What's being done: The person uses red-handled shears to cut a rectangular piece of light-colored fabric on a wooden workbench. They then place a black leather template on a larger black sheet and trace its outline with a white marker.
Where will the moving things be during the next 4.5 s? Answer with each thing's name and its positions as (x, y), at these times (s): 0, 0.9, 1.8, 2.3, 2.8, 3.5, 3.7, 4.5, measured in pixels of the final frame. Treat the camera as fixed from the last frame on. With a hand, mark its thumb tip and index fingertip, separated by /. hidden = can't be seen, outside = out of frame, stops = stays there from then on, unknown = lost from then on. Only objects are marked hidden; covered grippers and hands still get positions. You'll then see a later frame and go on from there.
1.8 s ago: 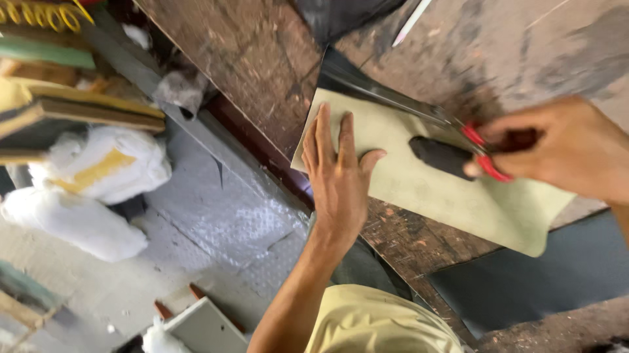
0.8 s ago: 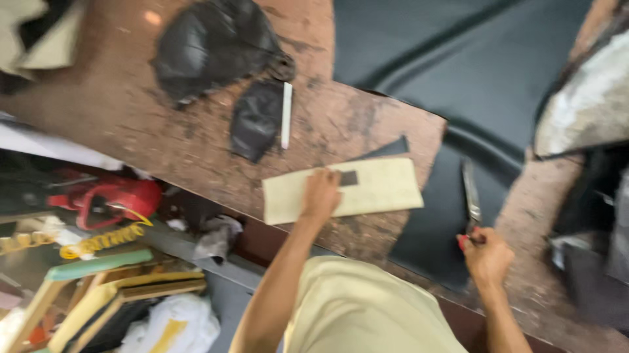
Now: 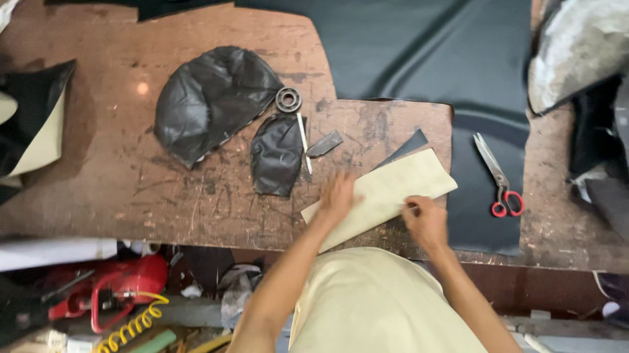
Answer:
black leather panel with cream backing: (381, 194) (401, 212) (385, 180) stops
left hand: (361, 195)/(352, 175) (361, 203)/(356, 178) (343, 194)/(335, 187) (334, 189)/(333, 183) (329, 175)/(333, 182) (327, 176)/(331, 181) (327, 176)/(331, 181) (344, 187)/(341, 176)
right hand: (406, 208)/(409, 200) (417, 239)/(422, 239) (425, 182)/(432, 181) (430, 190)/(431, 183) (429, 189)/(432, 183) (426, 189)/(431, 182) stops

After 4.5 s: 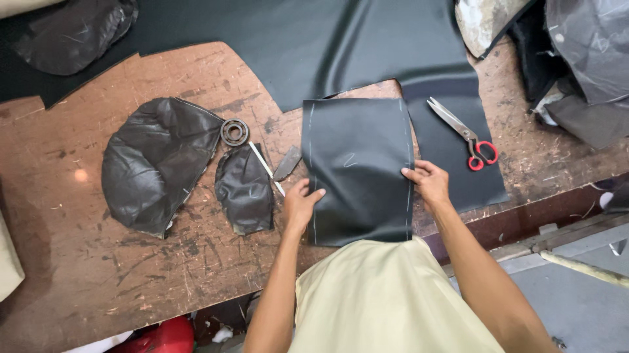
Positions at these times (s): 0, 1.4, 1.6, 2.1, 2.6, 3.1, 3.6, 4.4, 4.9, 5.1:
black leather panel with cream backing: (358, 172) (358, 199) (358, 197) (361, 200) (352, 194) stops
left hand: (324, 192)/(317, 181) (311, 261)/(311, 254) (307, 263)/(305, 254) (302, 262)/(297, 256) (291, 239)/(290, 237) stops
right hand: (402, 169)/(406, 159) (419, 230)/(418, 213) (428, 215)/(443, 188) (449, 214)/(448, 207) (402, 159)/(407, 141) (404, 155)/(416, 146) stops

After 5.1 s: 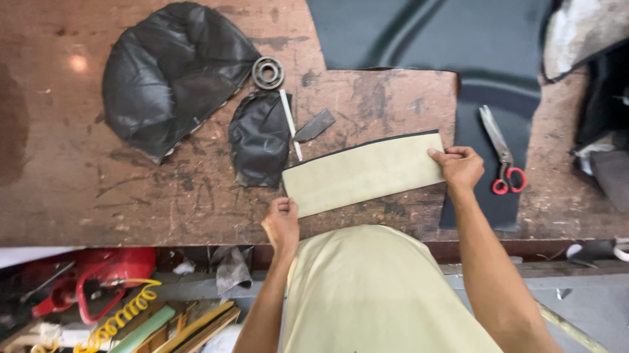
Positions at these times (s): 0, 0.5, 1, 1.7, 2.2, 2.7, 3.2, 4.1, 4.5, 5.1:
small flat dark metal weight: (314, 126) (314, 126) (314, 126) (314, 126) (314, 126) (314, 126) (314, 126) (324, 119) (378, 163) (378, 161)
left hand: (293, 200)/(289, 201) (293, 200)/(288, 201) (292, 200)/(288, 201) (295, 200)/(291, 202) (293, 202)/(294, 189) (318, 203)/(315, 180) (328, 206)/(319, 174) (321, 130)/(315, 111) (366, 172)/(370, 150) (365, 174)/(371, 152)
right hand: (430, 151)/(447, 151) (429, 150)/(447, 151) (428, 147)/(447, 151) (431, 151)/(449, 152) (435, 152)/(449, 148) (403, 162)/(423, 148) (391, 167)/(419, 146) (363, 183)/(412, 144) (365, 184)/(411, 145) (409, 180)/(437, 149)

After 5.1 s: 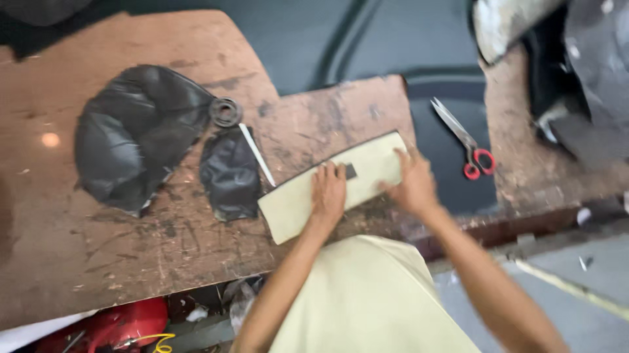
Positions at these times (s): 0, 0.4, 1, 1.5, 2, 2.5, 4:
red-handled shears: (467, 141) (463, 140) (455, 143) (455, 150) (425, 158) (388, 183) (283, 105)
left hand: (339, 186)/(339, 164) (391, 171)/(387, 155) (390, 178)/(377, 144) (386, 170)/(376, 143) (303, 214)/(292, 196) (281, 205)/(272, 186) (325, 203)/(296, 187)
right hand: (382, 184)/(400, 149) (472, 163)/(473, 152) (459, 171)/(466, 157) (463, 172)/(461, 167) (450, 182)/(442, 178) (413, 213)/(407, 204) (288, 76)/(281, 77)

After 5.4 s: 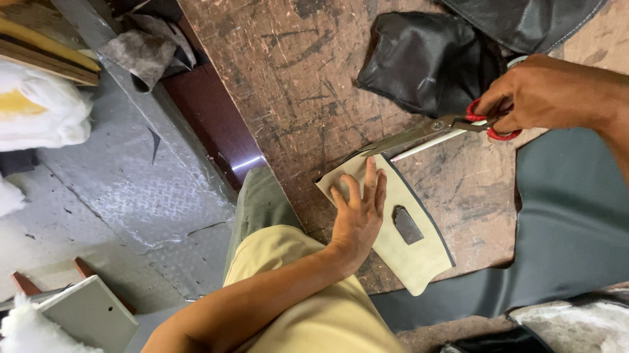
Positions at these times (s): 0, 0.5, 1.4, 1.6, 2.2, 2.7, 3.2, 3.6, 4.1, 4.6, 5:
red-handled shears: (439, 126) (439, 125) (435, 127) (436, 127) (426, 130) (419, 128) (410, 127) (407, 133) (408, 136) (403, 140) (398, 143)
right hand: (492, 129)/(483, 112) (494, 127)/(484, 109) (488, 132)/(480, 119) (485, 132)/(479, 120) (477, 133)/(468, 115) (466, 125)/(459, 109) (461, 130)/(449, 110) (463, 138)/(446, 115) (461, 137)/(444, 122) (456, 143)/(442, 132) (448, 148)/(436, 136)

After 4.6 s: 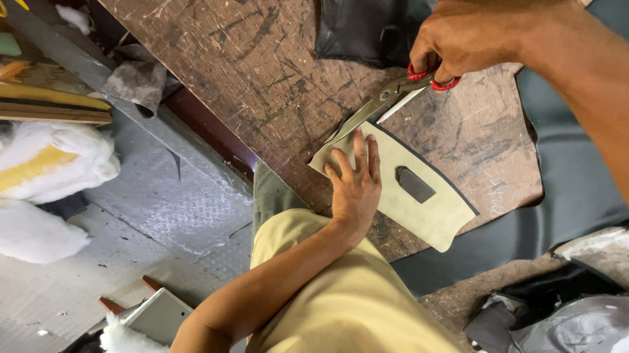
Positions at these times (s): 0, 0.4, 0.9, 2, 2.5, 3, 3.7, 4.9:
red-handled shears: (385, 96) (382, 101) (382, 101) (380, 107) (378, 110) (394, 94) (465, 248) (455, 236)
left hand: (362, 181)/(368, 138) (363, 187)/(369, 140) (366, 179)/(370, 138) (371, 184)/(373, 141) (370, 184)/(373, 141) (365, 186)/(372, 141) (409, 183)/(431, 168) (415, 159)/(428, 151)
right hand: (441, 83)/(426, 76) (434, 91)/(420, 82) (433, 93)/(423, 87) (428, 100)/(416, 93) (424, 105)/(419, 99) (439, 107)/(430, 93) (464, 280)/(461, 267) (459, 266)/(454, 253)

